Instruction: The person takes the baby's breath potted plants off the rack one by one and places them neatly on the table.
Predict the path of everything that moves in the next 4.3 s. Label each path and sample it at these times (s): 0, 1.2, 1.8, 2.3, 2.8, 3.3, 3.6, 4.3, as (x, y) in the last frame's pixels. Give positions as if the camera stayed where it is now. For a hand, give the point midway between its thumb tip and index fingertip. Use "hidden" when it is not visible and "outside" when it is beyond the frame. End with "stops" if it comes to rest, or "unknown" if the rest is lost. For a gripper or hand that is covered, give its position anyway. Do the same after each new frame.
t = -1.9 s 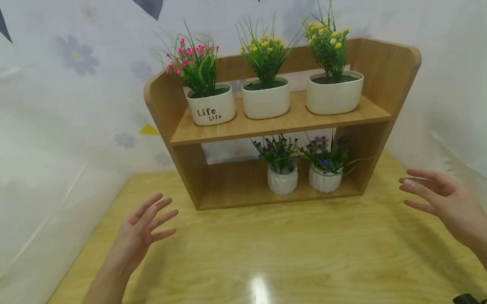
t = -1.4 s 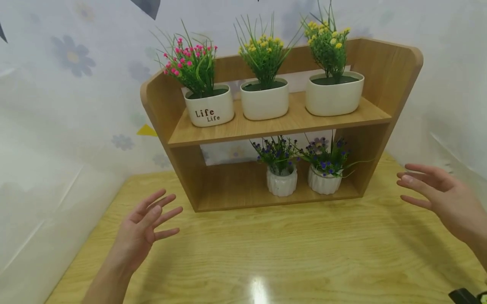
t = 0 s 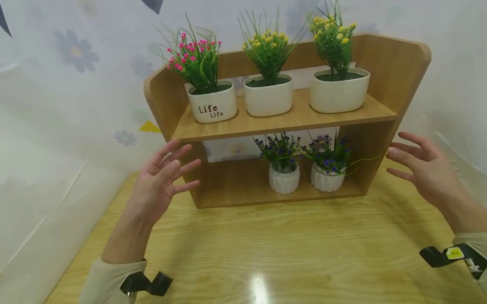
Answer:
left hand: (184, 149) (187, 108) (195, 98) (200, 95) (202, 94) stops
right hand: (399, 143) (383, 138) stops

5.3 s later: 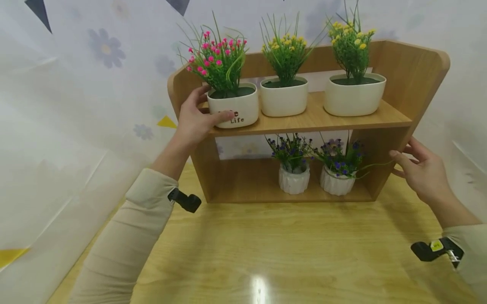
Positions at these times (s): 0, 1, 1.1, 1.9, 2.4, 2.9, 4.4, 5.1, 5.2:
pink-flowered plant in white oval 'Life' pot: (230, 91) (216, 114) (215, 118) (203, 154) (191, 175) (178, 188) (151, 206) (142, 210) (141, 209)
left hand: (224, 96) (209, 122) (209, 127) (198, 162) (186, 180) (173, 194) (147, 209) (137, 214) (136, 214)

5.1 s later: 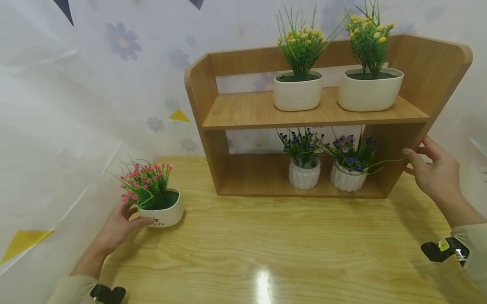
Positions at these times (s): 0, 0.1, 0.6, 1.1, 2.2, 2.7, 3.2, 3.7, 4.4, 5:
pink-flowered plant in white oval 'Life' pot: (157, 199) (156, 199) (155, 202) (149, 205) stops
left hand: (150, 204) (150, 203) (147, 207) (145, 211) (129, 233) unknown

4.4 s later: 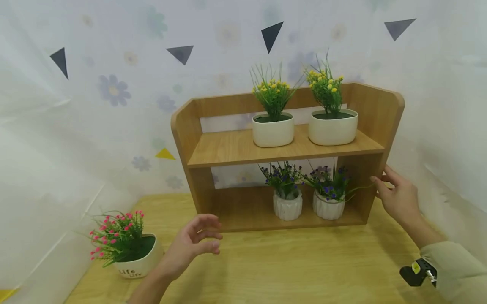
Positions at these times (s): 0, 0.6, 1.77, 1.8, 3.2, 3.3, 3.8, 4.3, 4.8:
left hand: (220, 231) (232, 198) (249, 139) (250, 138) (259, 117) (261, 117) (265, 119) (264, 120) (261, 121)

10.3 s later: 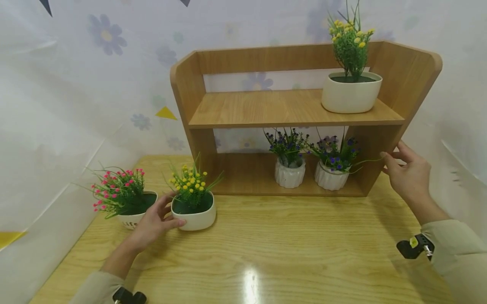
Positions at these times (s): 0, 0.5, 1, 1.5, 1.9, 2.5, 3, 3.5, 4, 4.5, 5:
left hand: (184, 206) (183, 204) (185, 203) (184, 203) (180, 205) (179, 219) (183, 236) (215, 233) (243, 220) (258, 208) (263, 193)

